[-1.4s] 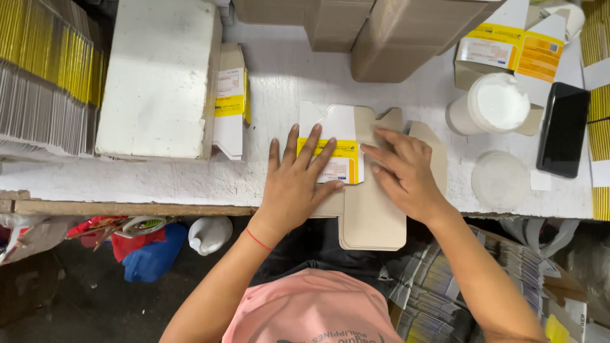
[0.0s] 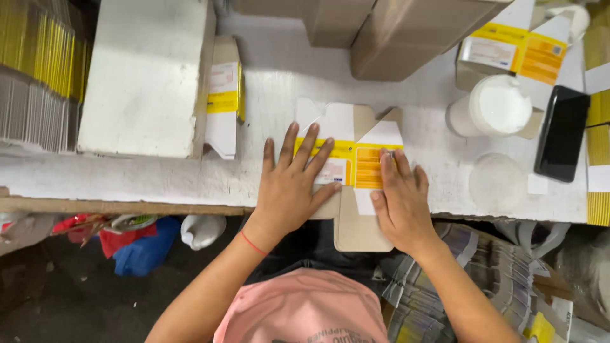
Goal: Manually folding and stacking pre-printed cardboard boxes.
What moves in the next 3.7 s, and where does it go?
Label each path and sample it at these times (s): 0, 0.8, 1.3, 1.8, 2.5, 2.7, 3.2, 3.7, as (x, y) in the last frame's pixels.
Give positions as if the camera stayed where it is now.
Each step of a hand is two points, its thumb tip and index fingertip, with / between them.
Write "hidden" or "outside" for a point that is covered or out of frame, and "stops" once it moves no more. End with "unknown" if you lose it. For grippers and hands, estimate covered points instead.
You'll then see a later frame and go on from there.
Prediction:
yellow and white printed cardboard box blank: hidden hidden (349, 130) (360, 169) (371, 173) (371, 172) (368, 171) (360, 172)
left hand: (337, 187)/(327, 141) (366, 199)/(363, 155) (364, 196)/(358, 151) (328, 186)/(328, 152) (329, 181)/(322, 137) (329, 181)/(322, 138) (342, 190)/(330, 141) (342, 192)/(328, 141)

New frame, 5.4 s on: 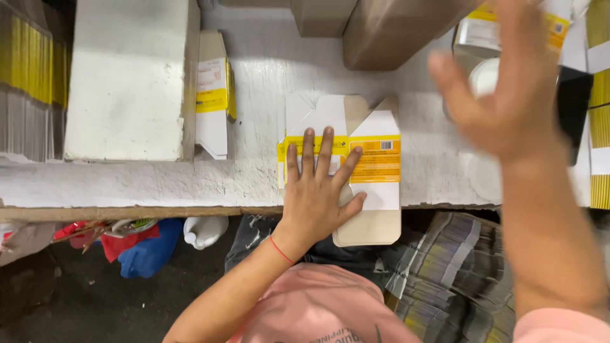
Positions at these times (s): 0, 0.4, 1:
left hand: (362, 195)/(357, 145) (359, 192)/(350, 145) (347, 192)/(343, 172)
right hand: (437, 56)/outside (416, 65)/outside (377, 194)/(388, 154)

